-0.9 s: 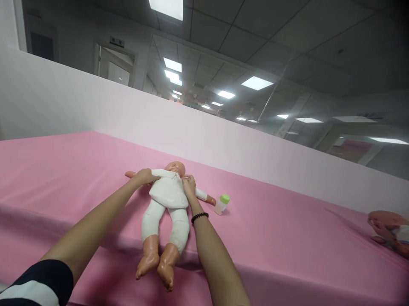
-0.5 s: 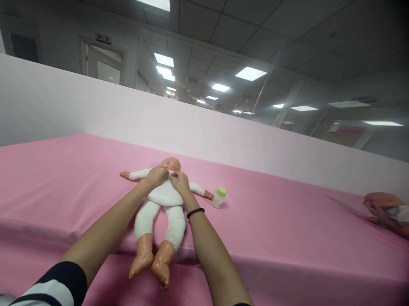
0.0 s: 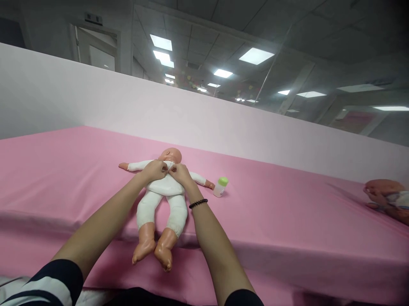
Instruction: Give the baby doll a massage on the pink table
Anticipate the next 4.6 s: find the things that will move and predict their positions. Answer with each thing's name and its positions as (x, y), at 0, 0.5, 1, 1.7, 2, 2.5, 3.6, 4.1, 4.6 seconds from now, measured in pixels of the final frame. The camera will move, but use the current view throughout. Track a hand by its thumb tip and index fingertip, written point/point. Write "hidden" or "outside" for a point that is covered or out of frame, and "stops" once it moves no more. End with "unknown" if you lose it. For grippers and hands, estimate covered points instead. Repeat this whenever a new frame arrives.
left hand: (166, 171)/(166, 173) (164, 174)/(164, 176) (164, 178)/(162, 178) (164, 180)/(164, 181) (166, 182)/(162, 182) (165, 186)/(166, 187) (169, 168)/(170, 158) (167, 167)/(169, 166) (165, 189)/(165, 188)
right hand: (169, 172)/(169, 174) (169, 175)/(170, 178) (169, 178)/(172, 180) (169, 183)/(170, 182) (169, 185)/(168, 183) (170, 191)/(169, 186) (169, 169)/(169, 162) (171, 167)/(170, 167) (169, 191)/(168, 188)

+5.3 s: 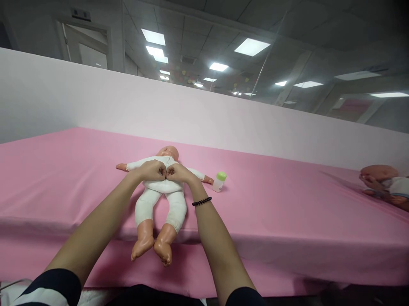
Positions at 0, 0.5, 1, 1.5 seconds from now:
left hand: (162, 176)/(161, 177) (164, 171)/(163, 173) (163, 165)/(164, 166) (161, 160)/(162, 160)
right hand: (169, 177)/(171, 178) (169, 171)/(170, 174) (170, 164)/(169, 167) (172, 162)/(170, 163)

